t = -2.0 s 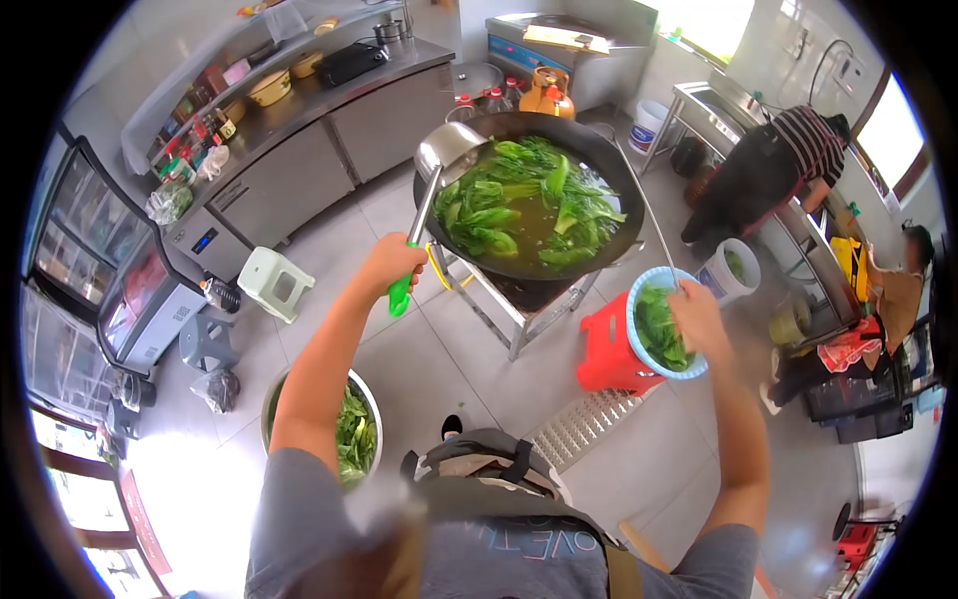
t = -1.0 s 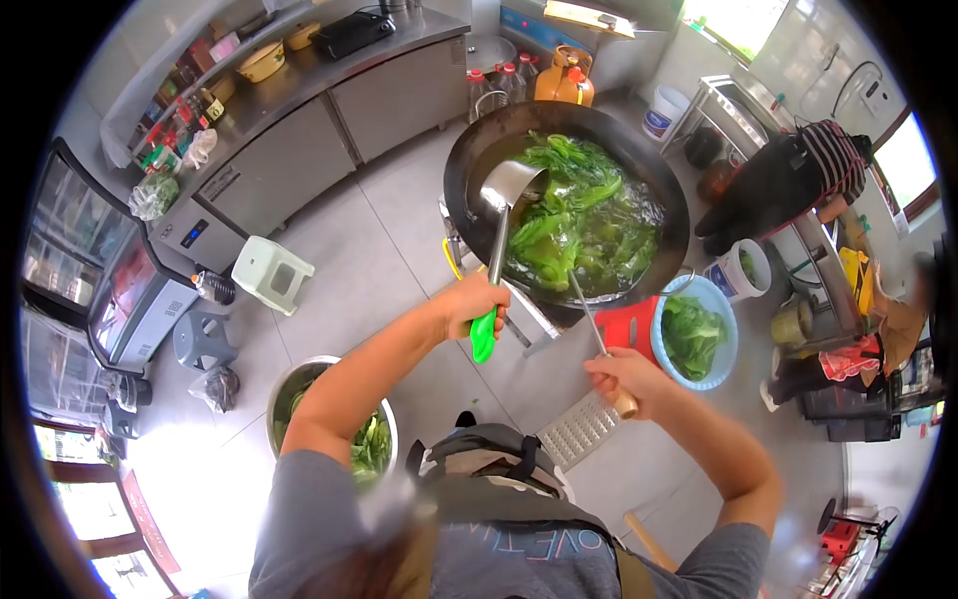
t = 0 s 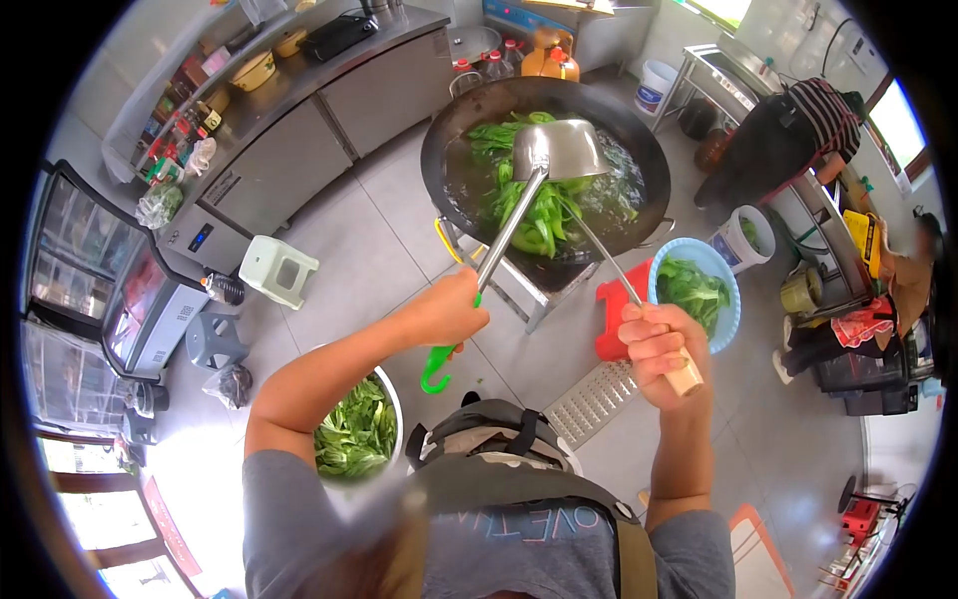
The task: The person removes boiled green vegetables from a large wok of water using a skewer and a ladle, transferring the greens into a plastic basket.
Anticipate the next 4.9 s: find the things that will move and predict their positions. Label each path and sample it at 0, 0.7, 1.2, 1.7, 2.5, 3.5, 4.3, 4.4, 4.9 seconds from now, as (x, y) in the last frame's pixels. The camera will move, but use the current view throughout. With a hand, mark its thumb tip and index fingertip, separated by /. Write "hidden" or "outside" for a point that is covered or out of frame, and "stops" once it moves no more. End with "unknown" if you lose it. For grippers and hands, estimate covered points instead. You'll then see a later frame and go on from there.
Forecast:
steel ladle with green handle: (507, 229) (530, 197) (528, 180) (531, 213) (785, 194) (713, 299) (697, 318) (689, 319) (686, 326)
long metal skewer with wooden handle: (614, 267) (706, 279) (733, 279) (702, 296) (894, 324) (734, 365) (715, 378) stops
large bunch of boiled greens: (545, 207) (583, 154) (590, 131) (588, 178) (776, 149) (716, 307) (708, 308) stops
left hand: (478, 310)/(467, 298) (489, 308)/(464, 297) (486, 296)/(461, 284) (484, 315)/(473, 297) (729, 274)/(713, 252) (694, 341)/(687, 340) (666, 373)/(660, 365) (659, 375)/(653, 367) (658, 381)/(650, 375)
right hand: (653, 304)/(662, 318) (755, 335)/(741, 344) (785, 334)/(770, 346) (751, 344)/(736, 352) (912, 398)/(901, 407) (728, 386)/(724, 385) (688, 418)/(691, 415) (682, 422)/(682, 418) (698, 401)/(693, 396)

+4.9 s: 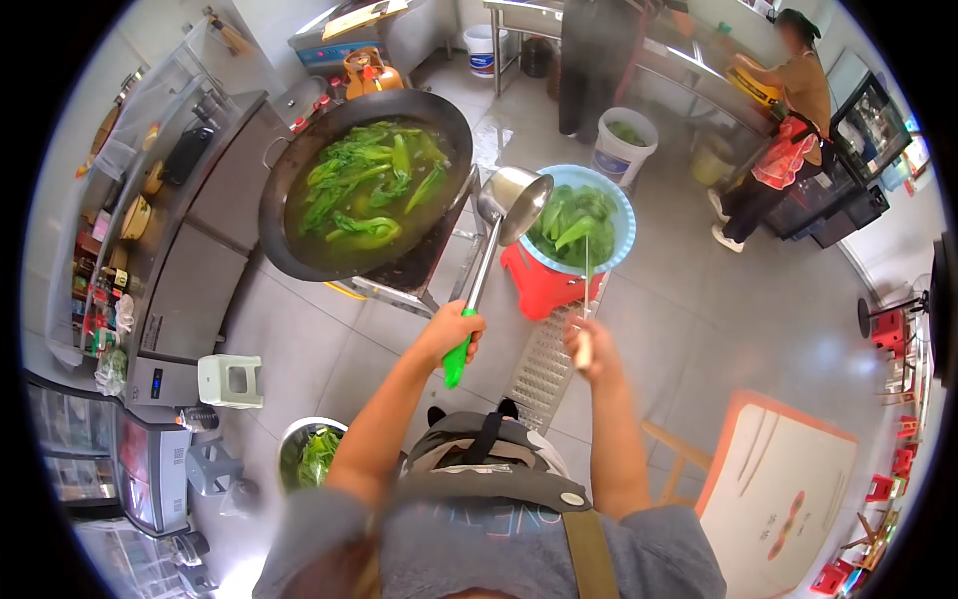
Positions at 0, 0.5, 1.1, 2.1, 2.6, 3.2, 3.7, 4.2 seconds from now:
steel ladle with green handle: (488, 258) (493, 253) (504, 226) (487, 230) (463, 231) (247, 273) (225, 242) (250, 215)
long metal skewer with wooden handle: (587, 288) (597, 313) (625, 257) (600, 266) (613, 265) (508, 155) (374, 176) (272, 222)
left hand: (485, 326)/(475, 323) (487, 335)/(477, 332) (499, 311)/(489, 307) (481, 319)/(473, 316) (460, 320)/(453, 315) (278, 316)/(277, 321) (243, 271)/(244, 276) (269, 247)/(267, 253)
right hand: (579, 320)/(572, 318) (594, 353)/(591, 356) (638, 294)/(627, 275) (604, 307)/(594, 296) (619, 329)/(618, 315) (530, 284)/(529, 269) (406, 216)/(413, 230) (282, 246)/(289, 248)

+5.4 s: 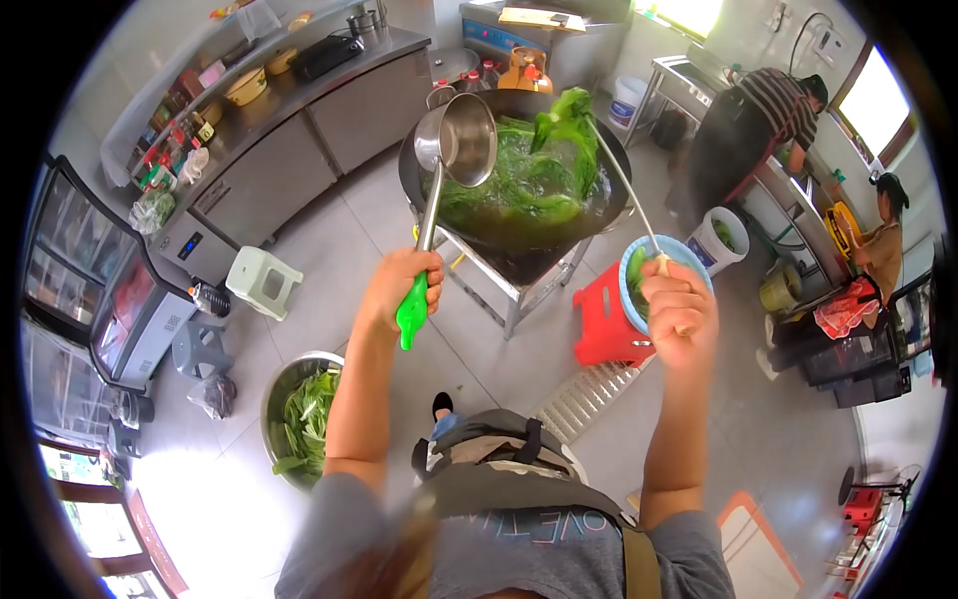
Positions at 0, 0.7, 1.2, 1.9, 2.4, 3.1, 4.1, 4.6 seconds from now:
steel ladle with green handle: (431, 207) (478, 235) (471, 229) (448, 209) (442, 205) (425, 185) (442, 120) (443, 127)
long metal skewer with wooden handle: (632, 195) (714, 327) (705, 366) (717, 352) (700, 396) (710, 313) (501, 212) (462, 163)
bunch of boiled greens: (566, 132) (696, 238) (675, 292) (673, 313) (670, 317) (671, 305) stops
left hand: (439, 257)/(434, 266) (473, 284)/(471, 290) (462, 278)/(459, 283) (442, 257)/(436, 266) (434, 259)/(430, 264) (431, 234)/(423, 244) (436, 150)/(436, 155) (438, 159)/(432, 165)
right hand: (677, 267)/(663, 264) (713, 385)/(707, 386) (695, 444)/(708, 424) (700, 429)/(714, 415) (698, 470)/(705, 456) (700, 423)/(711, 405) (471, 272)/(496, 271) (449, 194)/(461, 193)

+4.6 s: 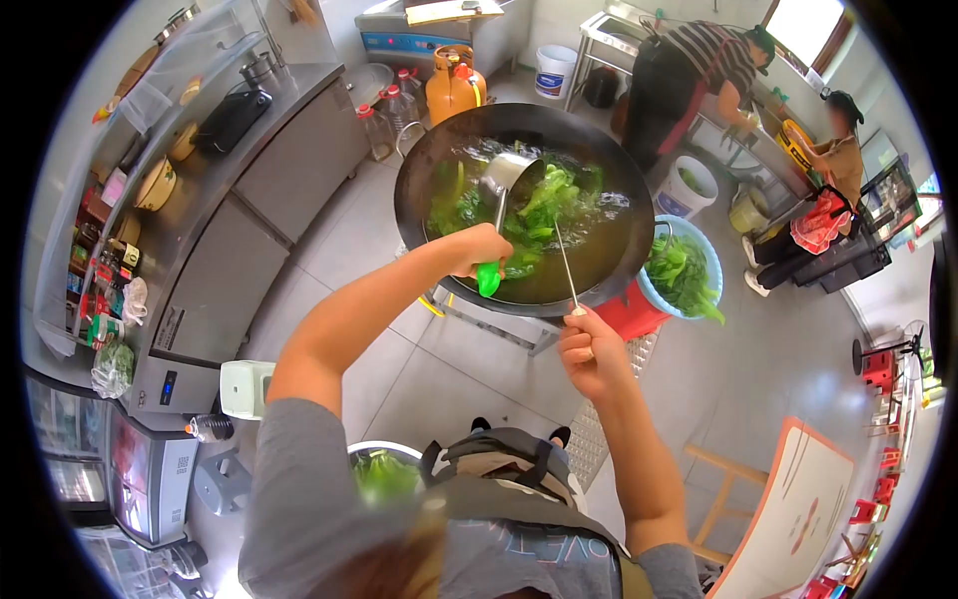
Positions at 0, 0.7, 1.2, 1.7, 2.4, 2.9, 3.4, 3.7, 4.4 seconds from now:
steel ladle with green handle: (500, 210) (500, 228) (619, 302) (733, 319) (722, 306) (751, 302) (742, 319) (761, 320) (537, 398)
long metal skewer with wooden handle: (567, 270) (609, 305) (717, 353) (780, 346) (757, 342) (745, 351) (752, 350) (766, 361) (690, 245)
bunch of boiled greens with thick stalks: (548, 199) (538, 157) (539, 186) (586, 149) (691, 273) (690, 267) (689, 275) (681, 271) (681, 271)
left hand: (509, 256)/(504, 265) (505, 303)/(492, 297) (618, 374)/(606, 381) (722, 384)/(709, 384) (727, 340)/(722, 345) (748, 341)/(737, 336) (738, 357)/(729, 355) (753, 365)/(744, 365) (575, 444)/(568, 441)
right hand: (570, 315)/(580, 309) (618, 400)/(614, 356) (728, 422)/(713, 386) (785, 428)/(766, 387) (763, 374)/(754, 365) (745, 414)/(750, 396) (745, 408)/(752, 391) (757, 407)/(769, 392) (705, 289)/(697, 280)

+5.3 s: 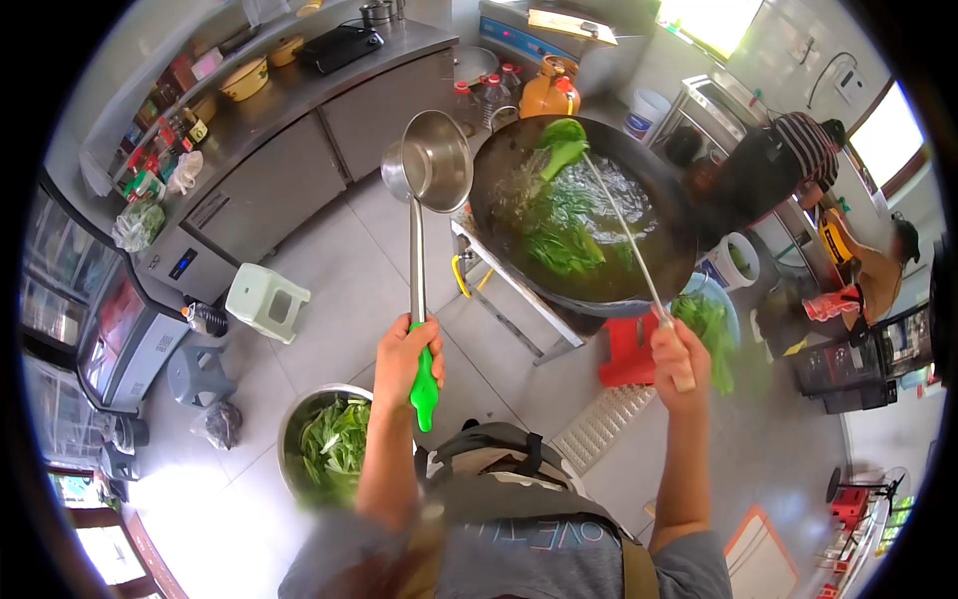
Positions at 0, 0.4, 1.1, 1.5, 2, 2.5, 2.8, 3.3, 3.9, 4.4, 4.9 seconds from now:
steel ladle with green handle: (418, 258) (441, 257) (420, 266) (426, 275) (493, 311) (591, 345) (618, 350) (595, 332) (462, 306) (431, 303) (518, 331)
long metal skewer with wooden handle: (630, 243) (664, 297) (583, 293) (620, 287) (748, 287) (799, 362) (756, 384) (744, 396) (630, 311) (612, 320) (719, 321)
small bunch of boiled greens: (561, 145) (645, 229) (512, 196) (561, 199) (656, 131) (746, 223) (748, 282) (704, 332) stops
bunch of long boiled greens: hidden hidden hidden hidden (584, 254) (584, 254) (584, 254) (584, 254) (561, 253) (526, 215) (641, 184)
left hand: (433, 323)/(432, 326) (453, 320)/(452, 323) (435, 327)/(435, 330) (441, 337)/(440, 341) (510, 372)/(506, 372) (591, 404)/(585, 401) (613, 409)/(607, 406) (593, 393)/(586, 389) (487, 374)/(481, 373) (456, 368)/(454, 367) (533, 393)/(528, 392)
right hand: (683, 328)/(661, 309) (680, 367)/(677, 354) (632, 348)/(613, 339) (668, 380)/(646, 360) (769, 394)/(751, 367) (798, 445)/(790, 423) (741, 444)/(749, 428) (723, 453)/(734, 439) (669, 379)/(663, 364) (674, 401)/(649, 386) (745, 429)/(728, 406)

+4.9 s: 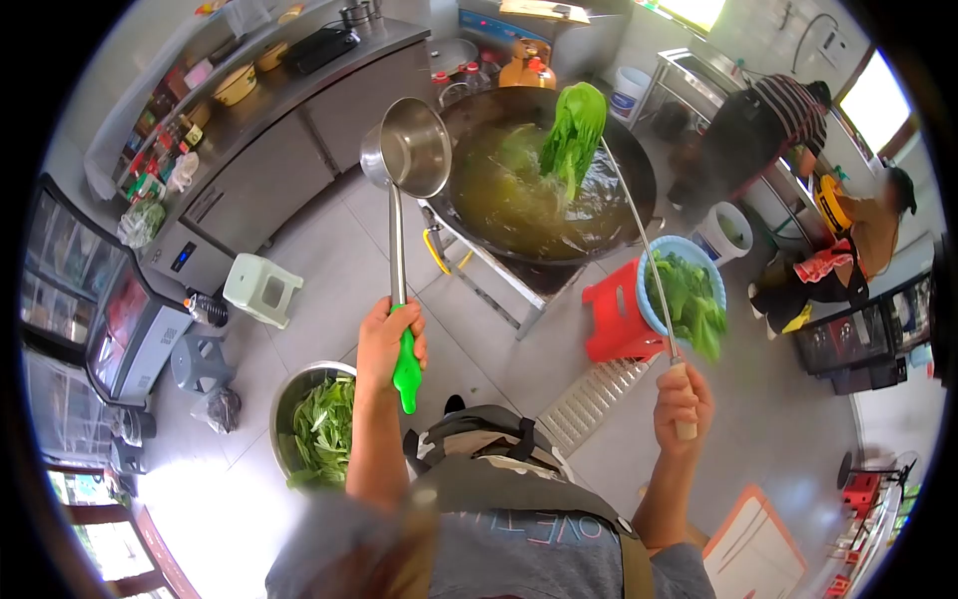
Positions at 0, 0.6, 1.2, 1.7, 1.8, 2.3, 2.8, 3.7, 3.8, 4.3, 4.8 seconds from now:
steel ladle with green handle: (397, 246) (485, 257) (439, 237) (355, 212) (342, 213) (316, 207) (329, 207) (323, 216) (325, 216) (354, 221) (451, 253)
long metal skewer with wooden handle: (644, 243) (763, 323) (739, 318) (569, 213) (539, 200) (517, 172) (532, 218) (520, 225) (534, 220) (701, 233) (748, 328)
bunch of long boiled greens: (575, 132) (738, 212) (684, 296) stops
small sprig of boiled green leaves: hidden hidden hidden hidden hidden (449, 125) (488, 162) (445, 154) (459, 151) (615, 119) (733, 266)
left hand: (414, 305)/(414, 308) (491, 320)/(489, 320) (450, 298)/(447, 298) (370, 267)/(372, 270) (356, 268)/(358, 271) (328, 256)/(330, 259) (341, 254)/(343, 258) (334, 264)/(337, 268) (335, 265)/(338, 268) (365, 277)/(366, 279) (456, 319)/(455, 321)
right hand: (694, 369)/(669, 342) (759, 413)/(751, 390) (699, 402)/(715, 384) (588, 248)/(587, 249) (553, 231)/(554, 235) (571, 225)/(544, 215) (562, 292)/(565, 278) (586, 320)/(558, 301) (600, 328)/(573, 307) (728, 382)/(709, 343) (738, 404)/(741, 387)

